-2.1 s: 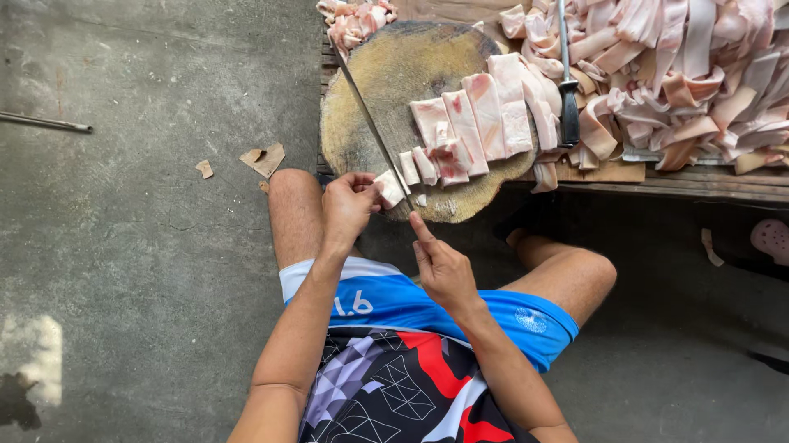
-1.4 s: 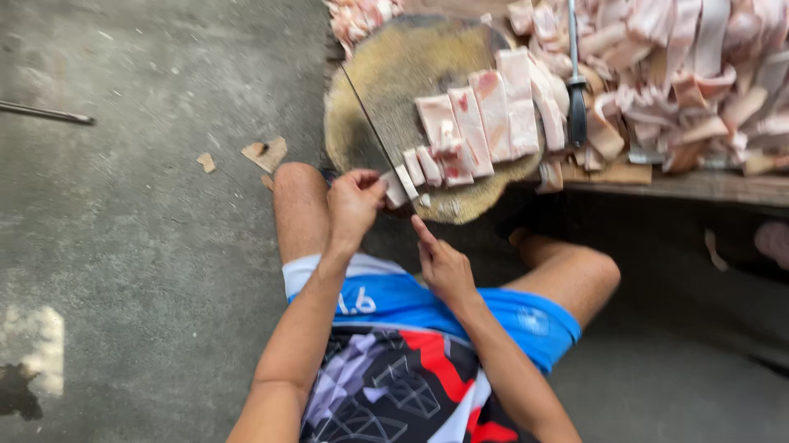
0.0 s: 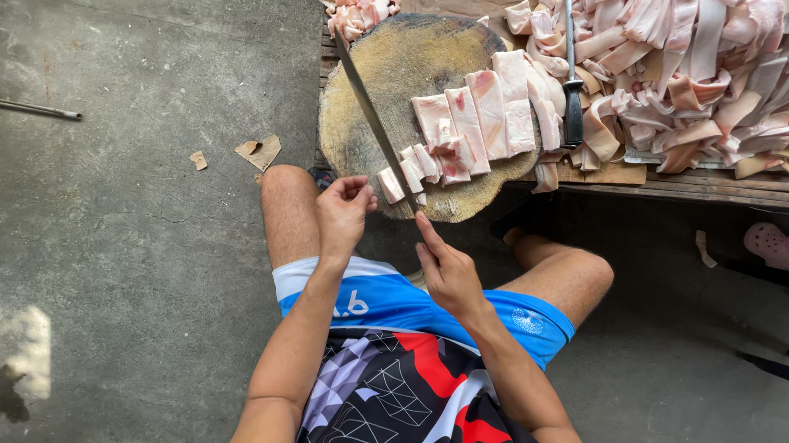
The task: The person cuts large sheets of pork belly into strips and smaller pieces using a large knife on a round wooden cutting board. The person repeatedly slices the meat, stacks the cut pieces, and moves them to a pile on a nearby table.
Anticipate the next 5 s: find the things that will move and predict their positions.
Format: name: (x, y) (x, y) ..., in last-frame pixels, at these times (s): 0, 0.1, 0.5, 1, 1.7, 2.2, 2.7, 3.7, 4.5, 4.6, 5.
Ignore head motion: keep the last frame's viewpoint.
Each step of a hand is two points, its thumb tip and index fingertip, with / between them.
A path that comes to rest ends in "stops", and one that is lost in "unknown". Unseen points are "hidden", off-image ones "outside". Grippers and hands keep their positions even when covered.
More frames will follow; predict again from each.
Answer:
large machete-style knife: (386, 148) (398, 149) (381, 160) (434, 144) (512, 147) (511, 146) (475, 159) (393, 208) (400, 165) (399, 170) (456, 149)
pork belly strip with a red spot: (433, 119) (433, 119) (433, 119) (433, 119) (433, 119) (430, 116) (460, 92) (323, 201) (382, 205) (381, 211) (385, 193)
left hand: (369, 186)/(369, 180) (365, 189)/(364, 183) (370, 198)/(365, 191) (391, 184)/(374, 163) (440, 171)/(433, 135) (416, 113)/(420, 85) (431, 106)/(419, 90) (269, 172)/(309, 162) (384, 199)/(384, 178) (378, 208)/(375, 186) (365, 204)/(362, 192)
right hand: (421, 254)/(424, 216) (431, 262)/(439, 227) (413, 257)/(416, 222) (444, 243)/(458, 205) (499, 232)/(519, 199) (499, 226)/(519, 194) (471, 237)/(492, 199) (444, 282)/(439, 250) (424, 258)/(427, 226) (424, 260)/(427, 228) (462, 278)/(480, 259)

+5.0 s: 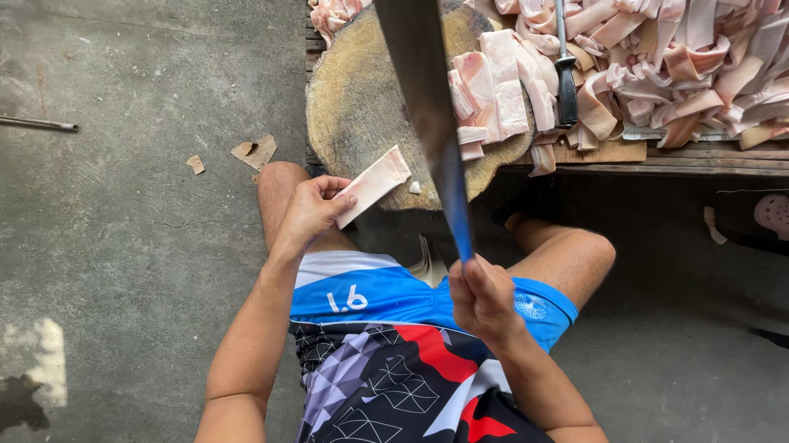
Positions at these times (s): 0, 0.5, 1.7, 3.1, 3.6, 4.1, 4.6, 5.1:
large machete-style knife: (439, 138) (425, 144) (425, 148) (407, 146) (494, 151) (436, 134) (397, 160) (405, 142)
pork belly strip with a red spot: (371, 186) (372, 178) (377, 185) (386, 176) (388, 174) (388, 171) (386, 181) (386, 173)
left hand: (354, 199)/(352, 186) (355, 193)/(358, 181) (360, 186)/(361, 172) (367, 182)/(363, 177) (370, 179)/(366, 176) (369, 175)/(367, 171) stops
right hand: (452, 269)/(467, 249) (441, 242)/(447, 204) (447, 240)/(451, 203) (434, 239)/(436, 206) (471, 281)/(496, 266) (443, 231)/(453, 191) (418, 241)/(421, 205) (436, 262)/(433, 235)

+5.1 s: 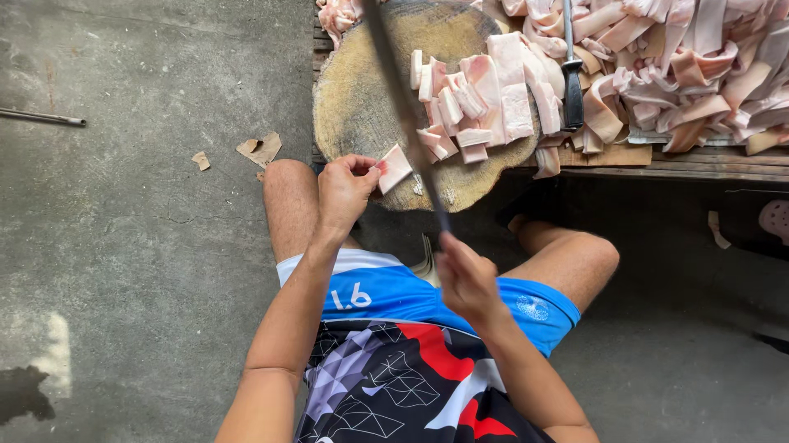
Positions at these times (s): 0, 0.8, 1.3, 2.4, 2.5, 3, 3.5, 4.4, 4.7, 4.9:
large machete-style knife: (413, 138) (406, 145) (413, 156) (413, 168) (411, 167) (508, 150) (543, 160) (587, 162) (619, 161) (600, 154)
pork belly strip with a red spot: (392, 169) (388, 172) (385, 187) (400, 162) (392, 164) hidden hidden hidden hidden hidden
handful of small cut pork pieces: (449, 96) (449, 96) (449, 96) (449, 96) (449, 96) (460, 96) (456, 98) outside hidden hidden
left hand: (379, 168)/(376, 166) (380, 165)/(375, 166) (375, 169)/(371, 167) (398, 158)/(404, 142) (397, 164)/(403, 143) (457, 149)/(435, 80) (470, 111)/(450, 79) (557, 21)/(531, 0) outside (545, 11)/(554, 9)
right hand: (442, 258)/(439, 231) (432, 257)/(437, 230) (438, 251)/(443, 209) (444, 235)/(439, 200) (440, 238)/(436, 202) (506, 232)/(522, 197) (532, 225)/(551, 195) (558, 246)/(580, 217) (585, 234)/(612, 209) (581, 226)/(602, 200)

